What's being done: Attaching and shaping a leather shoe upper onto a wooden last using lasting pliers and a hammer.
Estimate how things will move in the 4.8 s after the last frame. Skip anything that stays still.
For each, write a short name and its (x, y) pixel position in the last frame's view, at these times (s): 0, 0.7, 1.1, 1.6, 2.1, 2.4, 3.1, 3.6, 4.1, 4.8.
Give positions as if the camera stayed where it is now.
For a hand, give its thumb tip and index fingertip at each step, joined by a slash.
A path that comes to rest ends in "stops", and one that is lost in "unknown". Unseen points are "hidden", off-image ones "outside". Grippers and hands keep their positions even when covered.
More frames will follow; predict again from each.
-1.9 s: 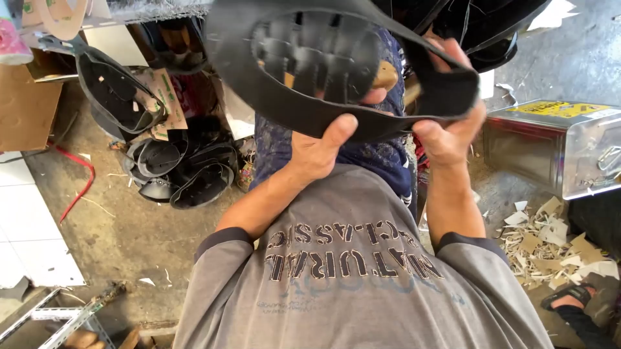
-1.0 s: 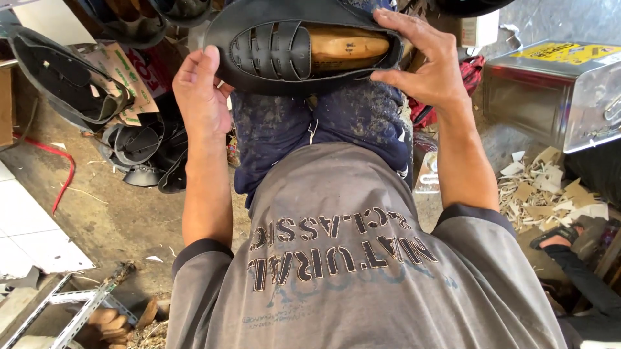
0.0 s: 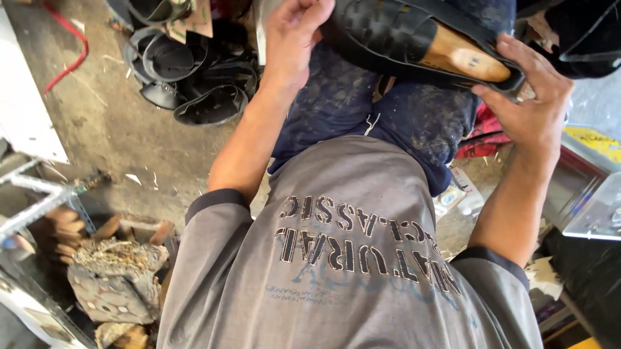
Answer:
black leather shoe upper: (408, 37) (403, 38) (390, 29) (394, 23) (397, 35) (401, 39) (407, 35) (410, 33) (457, 58) (507, 95)
wooden shoe last with insole: (456, 55) (454, 52) (427, 49) (422, 52) (442, 54) (446, 55) (460, 49) (465, 50) (501, 61) (524, 141)
left hand: (330, 1)/(320, 14) (323, 4)/outside outside/(302, 1) outside/(296, 0) outside/(310, 10) (317, 3)/(310, 11) unknown
right hand: (470, 87)/(500, 45) (473, 86)/(501, 45) (471, 93)/(510, 41) (478, 101)/(534, 48) (466, 86)/(505, 50) (470, 88)/(506, 48) (475, 79)/(509, 41) (478, 82)/(517, 34) (371, 54)/(370, 20) (523, 133)/outside

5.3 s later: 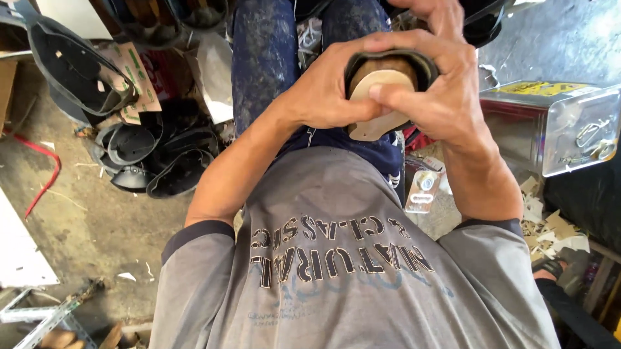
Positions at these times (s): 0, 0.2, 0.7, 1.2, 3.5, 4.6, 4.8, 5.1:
black leather shoe upper: (393, 56) (393, 63) (349, 51) (240, 37) outside (274, 84) (299, 99) (319, 108)
wooden shoe last with insole: (383, 89) (384, 94) (346, 90) (237, 83) (198, 27) (279, 103) hidden hidden
metal lasting pliers: hidden hidden hidden hidden hidden (352, 122) (359, 136) (364, 144)
left hand: (385, 102)/(403, 63) (385, 108)/(404, 69) (336, 92)/(328, 42) (157, 83)/(118, 15) (188, 25)/outside (283, 93)/(275, 60) (297, 108)/(302, 77) (322, 110)/(321, 84)
right hand: (378, 88)/(369, 46) (374, 90)/(370, 51) (430, 130)/(448, 8) (331, 93)/(330, 43) unknown

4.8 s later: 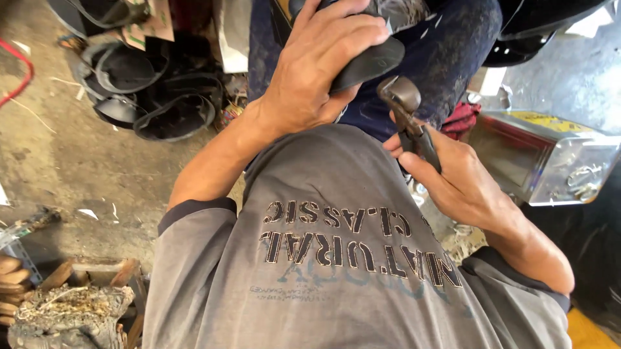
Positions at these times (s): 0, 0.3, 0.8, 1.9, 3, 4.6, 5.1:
black leather shoe upper: (367, 58) (377, 76) (379, 78) outside outside hidden outside
metal lasting pliers: (409, 118) (411, 128) (408, 129) (378, 68) (342, 8) outside outside
left hand: (360, 68)/(380, 33) (377, 79)/(392, 49) (382, 80)/(395, 48) (322, 12)/outside outside unknown
right hand: (403, 154)/(389, 126) (409, 163)/(396, 134) (410, 164)/(396, 149) (375, 102)/(366, 78) (338, 38)/(329, 21) (347, 31)/outside outside

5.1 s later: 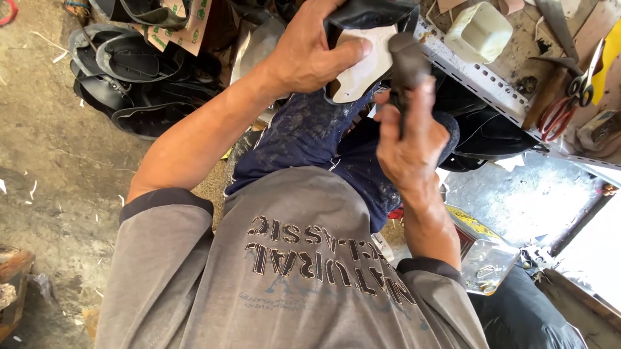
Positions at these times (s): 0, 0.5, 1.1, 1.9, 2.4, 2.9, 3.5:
black leather shoe upper: (369, 14) (348, 30) (394, 119) (389, 139) (395, 109) (405, 99) (399, 100)
wooden shoe last with insole: (364, 63) (382, 75) (369, 126) (390, 124) (403, 122) (407, 114) (407, 115)
metal lasting pliers: (408, 76) (470, 123) (374, 167) (375, 181) (378, 143) (380, 141) (378, 136)
left hand: (369, 42)/(382, 8) (357, 65)/(354, 11) (359, 128)/(366, 103) (352, 141)/(364, 129) (359, 114)/(362, 91) (363, 107)/(369, 83) (361, 104)/(367, 82)
right hand: (388, 98)/(406, 62) (428, 136)/(454, 118) (368, 187)/(362, 181) (372, 203)/(365, 214) (373, 163)/(368, 155) (374, 159)/(375, 151) (375, 149)/(375, 139)

